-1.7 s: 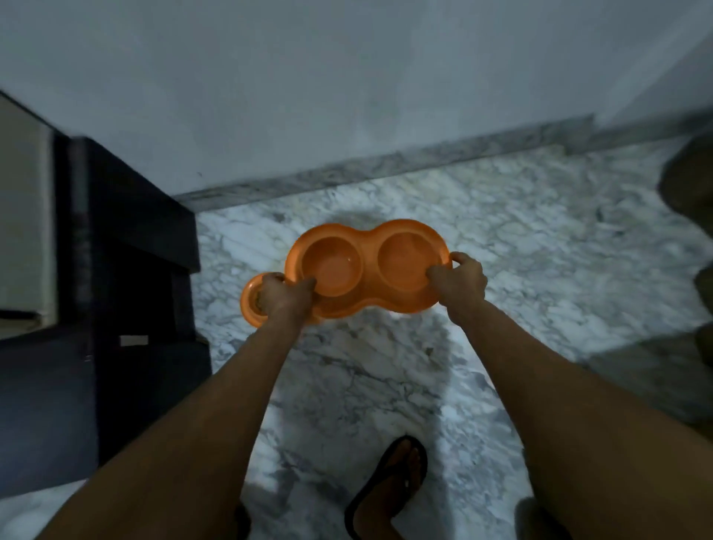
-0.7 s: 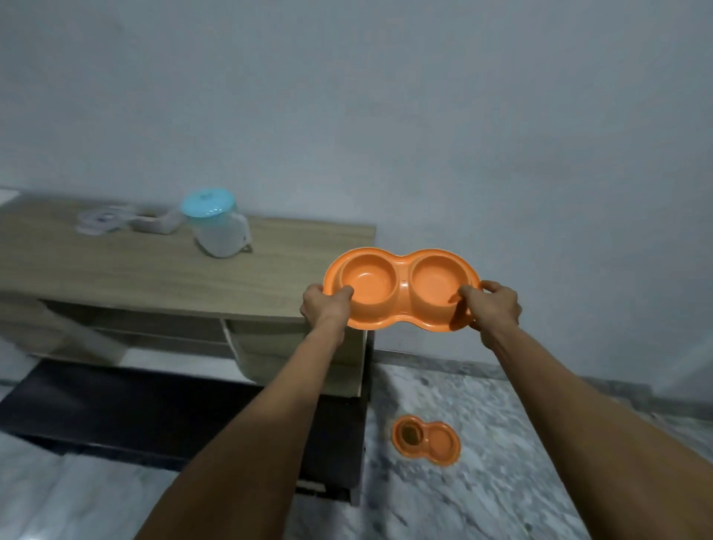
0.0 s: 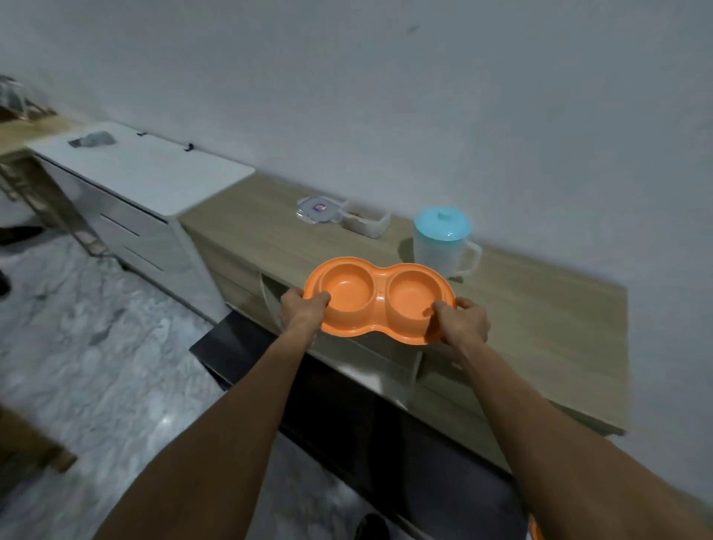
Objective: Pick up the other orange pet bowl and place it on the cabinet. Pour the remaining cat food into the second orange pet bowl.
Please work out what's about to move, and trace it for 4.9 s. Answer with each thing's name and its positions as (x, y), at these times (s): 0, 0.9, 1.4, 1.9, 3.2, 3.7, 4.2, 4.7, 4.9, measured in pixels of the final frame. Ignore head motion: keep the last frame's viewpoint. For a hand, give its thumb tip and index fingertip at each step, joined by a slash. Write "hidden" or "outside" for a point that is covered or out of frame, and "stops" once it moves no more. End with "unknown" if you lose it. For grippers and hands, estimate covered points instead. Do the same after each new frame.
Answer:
orange double pet bowl: (380, 299) (340, 248) stops
clear plastic food container: (365, 219) (365, 219) (365, 219) (364, 216) (320, 202) (317, 204) (337, 193) (363, 210) (362, 212)
left hand: (328, 292)/(312, 294) (311, 234)/(304, 235) (311, 233)/(307, 234) (311, 258)/(307, 232) stops
right hand: (433, 298)/(452, 297) (377, 256)/(396, 264) (383, 242)/(397, 262) (377, 215)/(386, 226) (322, 222)/(327, 216) (320, 228)/(325, 219) (345, 200)/(357, 197) (379, 214)/(384, 219) (378, 218)/(383, 223)

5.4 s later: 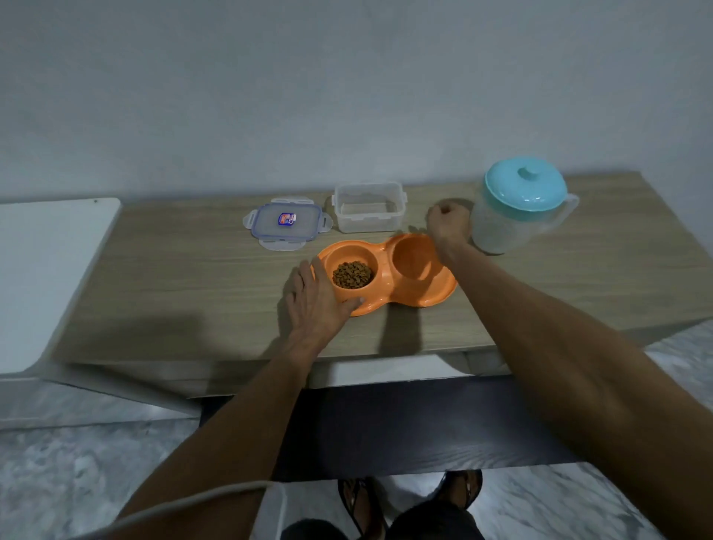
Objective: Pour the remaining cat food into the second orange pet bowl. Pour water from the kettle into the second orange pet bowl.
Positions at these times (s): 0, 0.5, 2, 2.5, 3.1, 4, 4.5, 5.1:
plastic pitcher with blue lid: (518, 205) (518, 205) (475, 211) (468, 216) (463, 215) (459, 214) (451, 211) (448, 212)
left hand: (364, 299)/(316, 258) (440, 287)/(388, 241) (426, 291)/(387, 246) (417, 291)/(388, 246) (417, 293)/(386, 246) (415, 294)/(386, 250) (424, 294)/(387, 246) (425, 294)/(388, 246)
right hand: (435, 211)/(427, 215) (568, 239)/(553, 242) (481, 154)/(498, 182) (458, 154)/(475, 182) (447, 155)/(465, 181) (435, 161)/(453, 179) (420, 173)/(443, 189) (415, 176)/(438, 191)

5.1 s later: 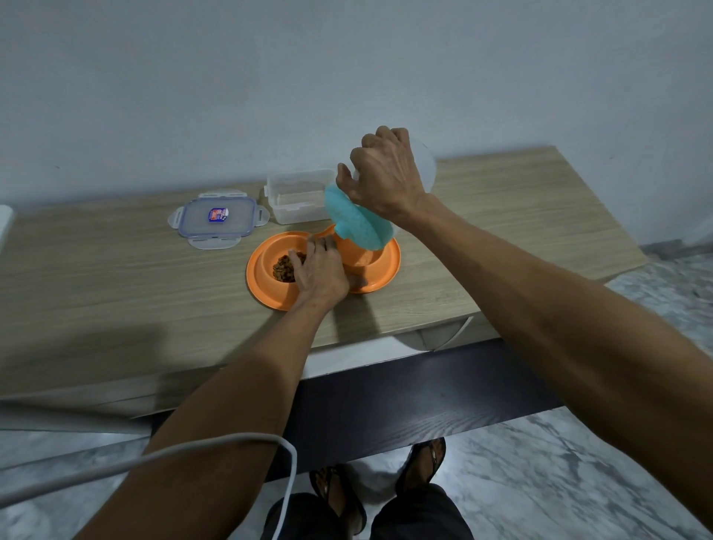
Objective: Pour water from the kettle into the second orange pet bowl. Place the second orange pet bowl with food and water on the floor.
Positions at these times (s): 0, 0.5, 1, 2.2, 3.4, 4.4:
orange double pet bowl: (323, 263) (323, 263) (323, 263) (326, 263) outside outside
plastic pitcher with blue lid: (380, 195) (413, 195) (418, 178) (416, 185) stops
left hand: (368, 279)/(328, 234) (367, 281)/(327, 232) (366, 279)/(325, 232) (272, 269)/(252, 279) (669, 292)/(623, 287) outside
right hand: (343, 159)/(368, 174) (448, 154)/(453, 173) (454, 167)/(450, 175) (378, 244)/(388, 250) outside outside

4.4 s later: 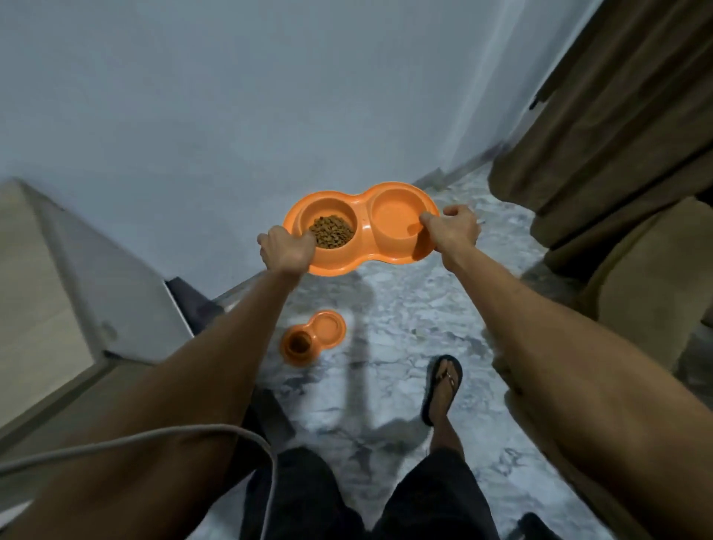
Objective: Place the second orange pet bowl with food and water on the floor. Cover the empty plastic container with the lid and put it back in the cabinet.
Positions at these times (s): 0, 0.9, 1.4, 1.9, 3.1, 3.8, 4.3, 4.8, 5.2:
orange double pet bowl: (362, 227) (377, 293) (375, 301) (376, 300) (377, 310) stops
left hand: (306, 229)/(292, 242) (357, 305)/(353, 312) unknown
right hand: (423, 213)/(445, 209) (401, 281)/(407, 274) (397, 290)/(403, 284) (396, 286)/(403, 281) (126, 310)/(141, 296) outside outside outside outside

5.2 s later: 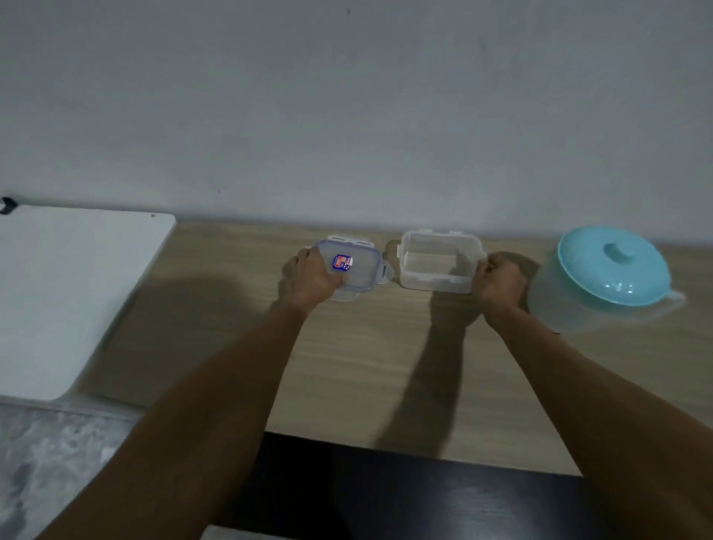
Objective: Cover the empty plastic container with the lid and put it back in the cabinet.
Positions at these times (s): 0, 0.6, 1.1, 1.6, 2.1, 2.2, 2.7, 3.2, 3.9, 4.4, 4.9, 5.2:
blue-rimmed container lid: (343, 265) (344, 262) (348, 223) (439, 244) (443, 242) (445, 241) (441, 246) stops
left hand: (351, 278)/(323, 262) (330, 261)/(314, 250) (314, 205)/(316, 205) (406, 225)/(406, 227) (414, 223)/(411, 224) (413, 223)/(411, 224) (423, 239)/(389, 217) (422, 258)/(405, 250) (423, 256)/(404, 243) (421, 259)/(409, 247) stops
right hand: (488, 260)/(484, 269) (485, 254)/(476, 261) (478, 258)/(470, 264) (482, 265)/(469, 267) (492, 264)/(475, 271) (482, 263)/(469, 264) (474, 263)/(502, 254) (431, 282)/(439, 210) (439, 288)/(428, 215) (438, 290)/(425, 217) (425, 276)/(445, 210) (450, 255)/(474, 258)

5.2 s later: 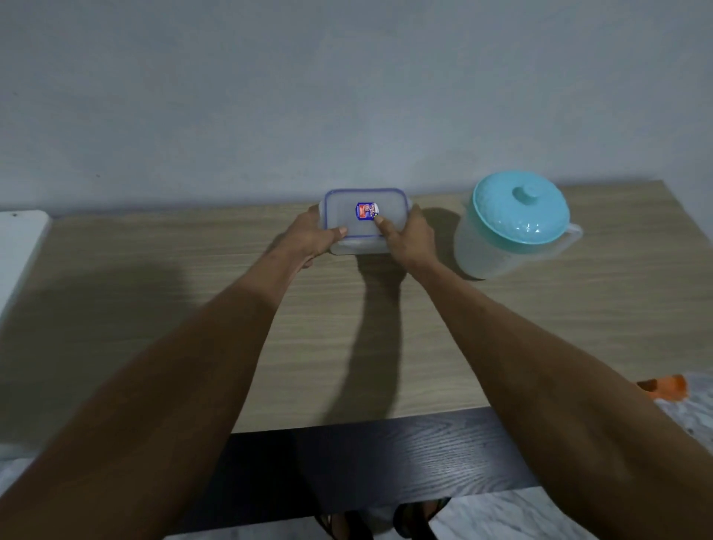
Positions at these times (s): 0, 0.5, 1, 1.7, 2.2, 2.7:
clear plastic food container: (365, 232) (368, 231) (372, 261) (397, 512) (354, 474) (333, 384)
blue-rimmed container lid: (367, 212) (367, 211) (373, 241) (401, 503) (353, 469) (331, 377)
left hand: (348, 226)/(337, 215) (343, 223)/(337, 218) (347, 256)/(344, 254) outside (329, 503)/(323, 484) (307, 400)/(288, 384)
right hand: (376, 219)/(401, 218) (378, 213)/(391, 221) (391, 245)/(398, 244) (434, 498)/(434, 466) (377, 473)/(384, 451) (354, 382)/(364, 370)

